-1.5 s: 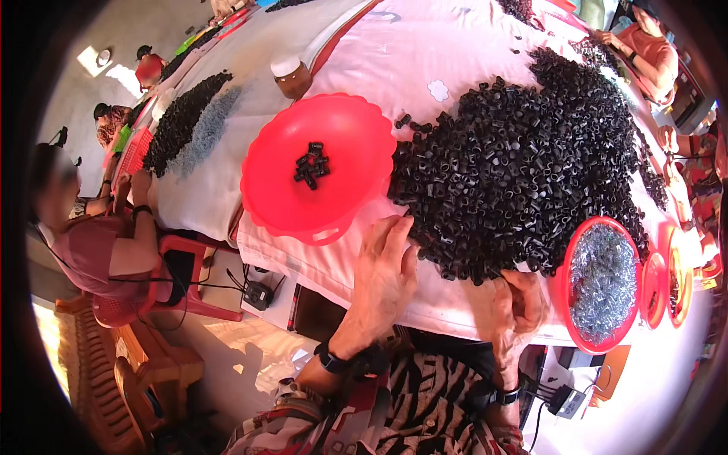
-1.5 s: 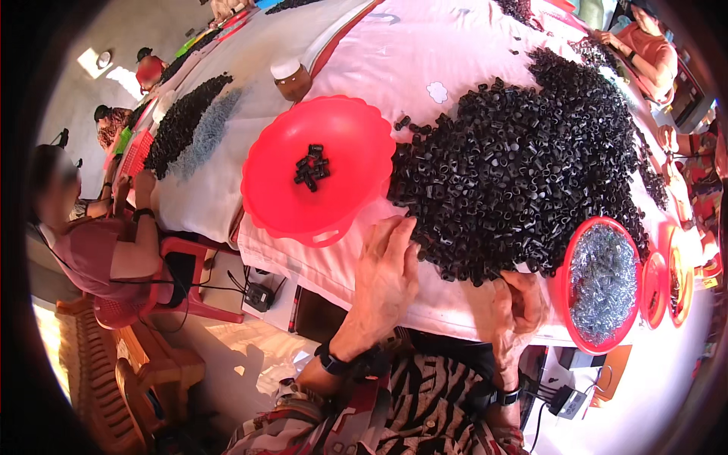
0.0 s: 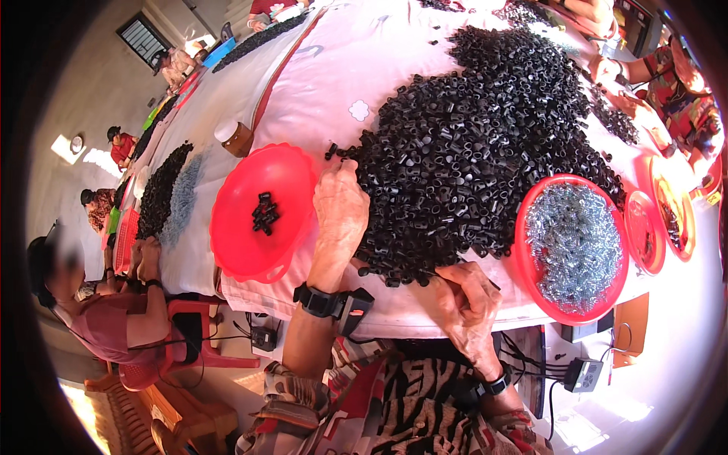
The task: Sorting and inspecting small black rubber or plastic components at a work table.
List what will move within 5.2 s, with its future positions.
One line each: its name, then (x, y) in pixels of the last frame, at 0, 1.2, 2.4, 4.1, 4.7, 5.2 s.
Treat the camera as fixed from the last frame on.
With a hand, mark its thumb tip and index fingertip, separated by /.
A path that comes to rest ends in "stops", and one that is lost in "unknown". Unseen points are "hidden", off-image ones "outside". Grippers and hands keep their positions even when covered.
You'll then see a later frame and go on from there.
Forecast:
small black plastic clip piece: hidden (384, 230) (446, 293) (359, 285) (397, 279) (394, 280)
left hand: (351, 186)/(352, 167) (378, 233)/(381, 219) (434, 299)/(436, 288) (373, 284)/(369, 276) (402, 287)/(395, 274) (395, 287)/(393, 275)
right hand: (441, 281)/(442, 270) (447, 289)/(449, 276) (453, 299)/(448, 293) (485, 293)/(485, 284) (446, 296)/(443, 290) (479, 300)/(479, 293)

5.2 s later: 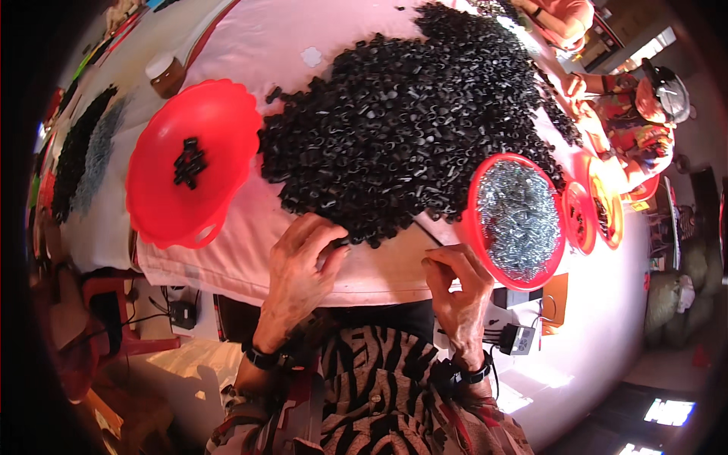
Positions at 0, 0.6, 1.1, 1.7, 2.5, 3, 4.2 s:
small black plastic clip piece: (340, 241) (333, 241) (336, 236) (343, 236) (363, 241) (363, 243) (322, 209)
left hand: (340, 248)/(340, 235) (333, 247)/(335, 232) (331, 242)/(338, 225) (343, 243)/(340, 226) (355, 250)/(356, 236) (358, 253)/(358, 238) (316, 217)/(324, 201)
right hand: (433, 264)/(433, 257) (496, 233)/(493, 227) (489, 231)/(487, 222) (489, 236)/(492, 230) (378, 239)/(379, 229) (372, 246)/(374, 243) (399, 259)/(399, 252)

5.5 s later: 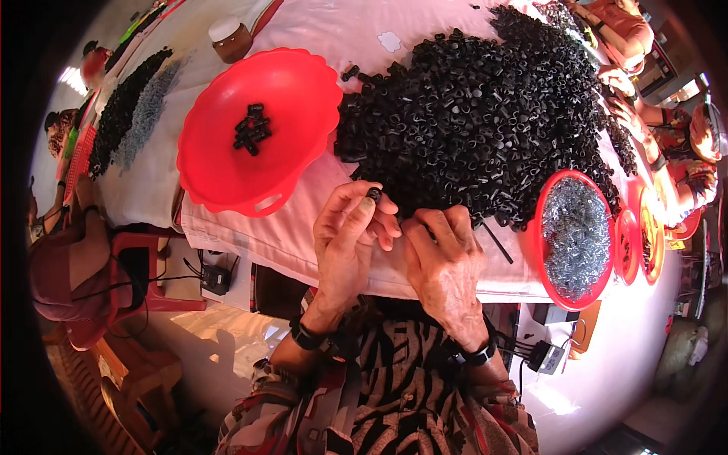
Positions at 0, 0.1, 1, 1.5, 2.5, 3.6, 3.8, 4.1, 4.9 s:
small black plastic clip piece: (375, 195) (374, 194) (414, 209) (440, 221) stops
right hand: (414, 243)/(413, 234) (411, 244)/(411, 231) (448, 227)/(451, 211) (458, 226)/(457, 208) (448, 227)/(450, 213) (425, 236)/(445, 203) (424, 237)/(445, 207) (424, 230)/(447, 203) (421, 235)/(445, 210)

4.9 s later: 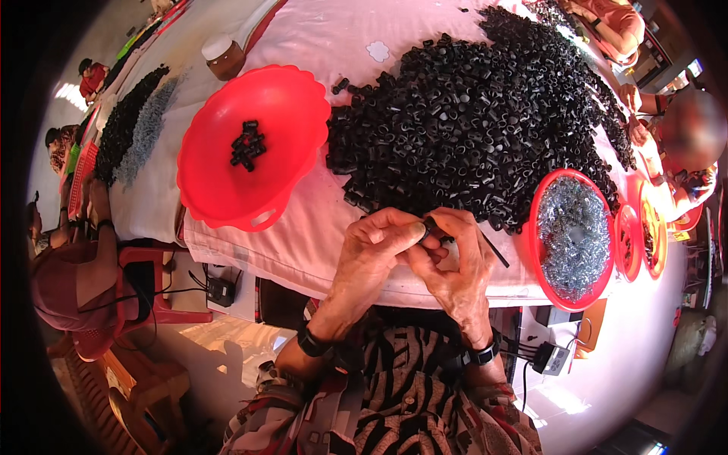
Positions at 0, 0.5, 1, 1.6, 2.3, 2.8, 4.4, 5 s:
small black plastic clip piece: (429, 225) (431, 229) (434, 231) (435, 234) (433, 242) (444, 236) (244, 171) (244, 171)
small black plastic clip piece: (435, 229) (434, 233) (437, 235) (435, 238) (436, 239) (446, 238) hidden hidden
left hand: (416, 227)/(425, 228) (419, 234)/(433, 231) (420, 234)/(435, 226) (422, 238)/(432, 233) (408, 224)/(422, 231) (427, 243)/(430, 231) (366, 227)/(373, 210) (377, 223)/(374, 213)
right hand: (414, 243)/(435, 218) (418, 246)/(436, 225) (418, 247)/(433, 218) (417, 251)/(434, 221) (421, 251)/(440, 223) (422, 252)/(442, 214) (478, 225)/(473, 214) (472, 230)/(471, 218)

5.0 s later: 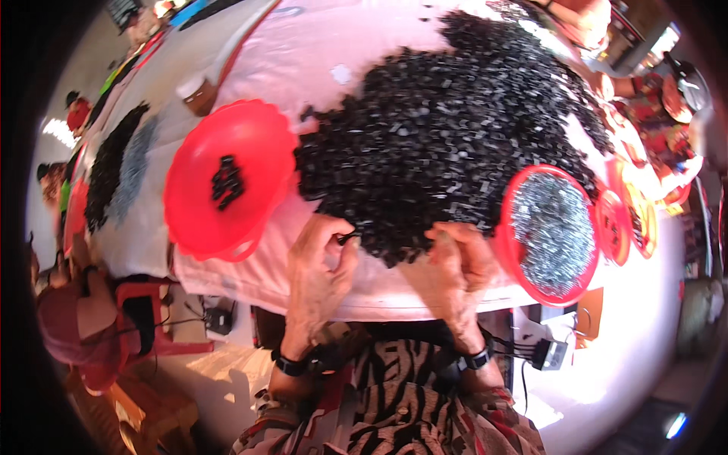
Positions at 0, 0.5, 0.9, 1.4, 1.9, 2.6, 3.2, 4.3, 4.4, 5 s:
small black plastic clip piece: (345, 238) (361, 241) (368, 240) (374, 238) (372, 237) (404, 246) (413, 242) (389, 243) (389, 244) (328, 258)
small metal spring: hidden hidden hidden hidden hidden (503, 228) (419, 239) (393, 240) (393, 240) (369, 255)
left hand: (353, 242)/(348, 233) (363, 247)/(368, 233) (361, 243)/(368, 233) (369, 243)/(376, 230) (371, 244)/(376, 229) (397, 249)/(397, 240) (411, 256)/(409, 238) (384, 247)/(388, 242) (383, 247)/(387, 241) (343, 252)/(333, 243)
right hand: (444, 240)/(442, 228) (530, 242)/(527, 236) (534, 246)/(530, 237) (524, 242)/(519, 230) (525, 240)/(520, 225) (514, 235)/(513, 219) (425, 247)/(423, 234) (400, 251)/(402, 239) (401, 250)/(402, 238) (387, 259)/(375, 247)

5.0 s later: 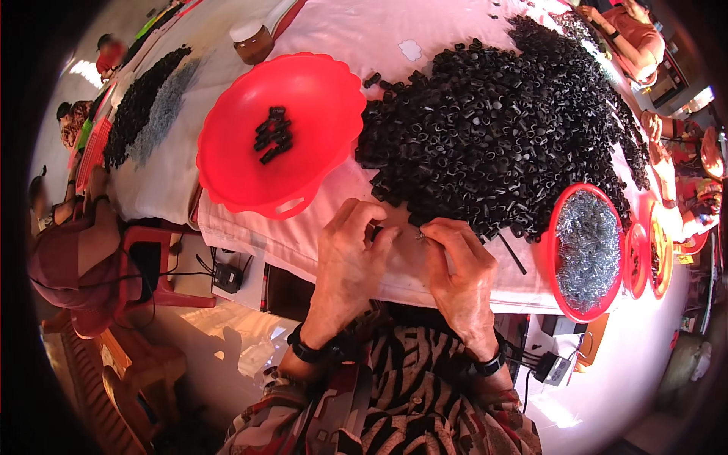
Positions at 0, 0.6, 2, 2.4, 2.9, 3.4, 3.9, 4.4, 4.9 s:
small black plastic clip piece: (374, 232) (384, 213) (438, 231) (442, 233) (425, 219) (421, 222) (461, 245) (451, 239) (444, 226)
small metal spring: (420, 237) (420, 228) (447, 230) hidden hidden hidden hidden hidden hidden
left hand: (390, 228)/(383, 217) (384, 223)/(387, 200) (424, 232)/(430, 221) (434, 240)/(437, 228) (417, 225)/(419, 215) (415, 230)/(420, 214) (451, 253)/(458, 239) (442, 249)/(451, 233) (431, 233)/(439, 214)
right hand: (436, 244)/(428, 229) (432, 232)/(431, 219) (452, 236)/(460, 222) (452, 236)/(458, 225) (480, 244)/(487, 231) (470, 265)/(472, 255) (465, 260)/(467, 248) (469, 259)/(472, 242) (462, 248)/(466, 228)

